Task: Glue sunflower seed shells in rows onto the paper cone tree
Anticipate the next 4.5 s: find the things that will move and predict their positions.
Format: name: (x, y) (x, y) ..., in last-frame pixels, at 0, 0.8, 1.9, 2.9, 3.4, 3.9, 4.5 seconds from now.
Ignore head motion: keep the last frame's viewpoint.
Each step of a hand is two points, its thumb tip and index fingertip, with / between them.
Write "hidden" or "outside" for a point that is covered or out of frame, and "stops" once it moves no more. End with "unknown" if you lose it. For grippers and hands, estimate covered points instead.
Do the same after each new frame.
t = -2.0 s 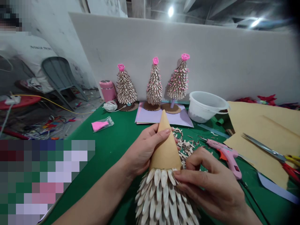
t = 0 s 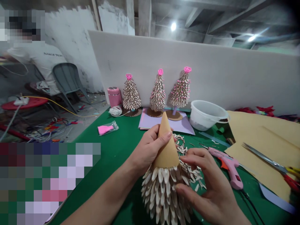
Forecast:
paper cone tree with seed shells: (166, 170) (166, 171) (166, 172) (167, 173) (167, 173) (167, 170) (176, 195)
left hand: (173, 132)/(173, 132) (174, 133)/(174, 133) (173, 133)/(173, 135) (174, 134)/(174, 136) (174, 134)/(174, 136) (167, 130)/(170, 130) (176, 140)/(189, 146)
right hand: (180, 184)/(183, 162) (176, 185)/(177, 160) (182, 185)/(176, 177) (178, 187)/(172, 181) (178, 185)/(172, 182) (219, 161)/(209, 149) (181, 130)/(166, 133)

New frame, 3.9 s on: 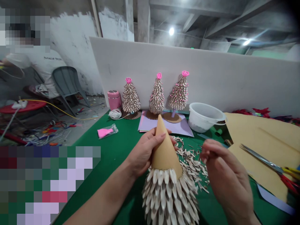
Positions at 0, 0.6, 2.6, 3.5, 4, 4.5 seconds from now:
paper cone tree with seed shells: (167, 172) (175, 197) (169, 172) (192, 198) (186, 187) (189, 193)
pink hot glue gun: (226, 165) (226, 165) (232, 158) (211, 151) (213, 156) (208, 156)
left hand: (166, 133)/(169, 133) (175, 143)/(187, 148) (170, 133)/(169, 135) (180, 144)/(189, 148) (176, 141)/(188, 145) (178, 141)/(187, 144)
right hand: (216, 162)/(206, 151) (180, 132)/(165, 136) (240, 166)/(235, 172) (213, 163)/(213, 173) (217, 163)/(215, 174) (213, 165)/(212, 176)

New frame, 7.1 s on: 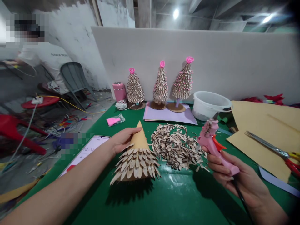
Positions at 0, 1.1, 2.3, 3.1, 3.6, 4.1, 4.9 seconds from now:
pink hot glue gun: (214, 145) (194, 147) (189, 149) (189, 150) (281, 113) outside (223, 136)
left hand: (143, 130)/(145, 133) (159, 126)/(159, 127) (177, 128)/(176, 132) (179, 130)/(177, 134) outside unknown
right hand: (220, 153)/(209, 149) (201, 153)/(195, 158) (194, 155)/(186, 157) (195, 156)/(188, 160) (272, 129)/(264, 130) outside/(291, 122) (227, 141)/(225, 147)

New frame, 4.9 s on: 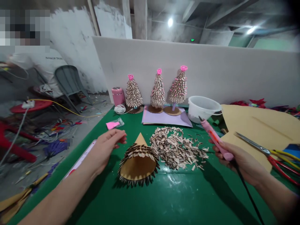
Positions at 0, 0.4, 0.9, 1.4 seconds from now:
paper cone tree with seed shells: (139, 161) (139, 161) (138, 159) (138, 167)
pink hot glue gun: (214, 137) (172, 139) (156, 133) (159, 138)
left hand: (129, 131)/(127, 136) (132, 139)/(131, 144) (141, 138)/(140, 144) (144, 143)/(144, 146)
right hand: (217, 141)/(216, 146) (174, 143)/(174, 149) (157, 136)/(157, 142) (162, 142)/(158, 144)

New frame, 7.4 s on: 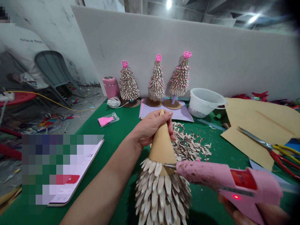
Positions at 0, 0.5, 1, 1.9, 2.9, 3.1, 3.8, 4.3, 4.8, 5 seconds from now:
paper cone tree with seed shells: (163, 172) (162, 172) (164, 171) (167, 173) (159, 174) (163, 177) (164, 182) (164, 168) stops
sunflower seed shell: hidden hidden hidden hidden hidden hidden (197, 140) (188, 162) (174, 164) (172, 165)
left hand: (175, 113)/(169, 121) (173, 113)/(168, 121) (171, 109)/(167, 119) (170, 111)/(169, 121) (155, 118)/(154, 124) (159, 124)/(159, 129) (156, 127)/(158, 132) (168, 107)/(164, 115) (165, 108)/(161, 116) (165, 108)/(161, 117)

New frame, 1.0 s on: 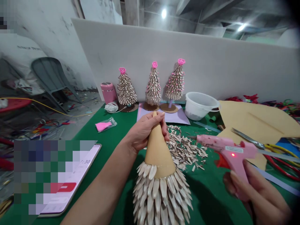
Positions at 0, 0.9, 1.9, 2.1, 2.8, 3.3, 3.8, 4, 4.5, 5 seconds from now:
paper cone tree with seed shells: (160, 174) (163, 175) (156, 178) (160, 180) (161, 185) (160, 170) (158, 171) (158, 170) (159, 170) (160, 172)
sunflower seed shell: hidden hidden hidden hidden (192, 142) (183, 164) (170, 167) (168, 167) (167, 167) (168, 170)
left hand: (166, 114)/(162, 123) (165, 116)/(164, 124) (151, 122)/(151, 128) (155, 128)/(156, 133) (153, 131)/(154, 136) (162, 112)/(159, 119) (160, 113)/(157, 120) (159, 113)/(156, 121) (161, 114)/(157, 121) (161, 114)/(158, 122)

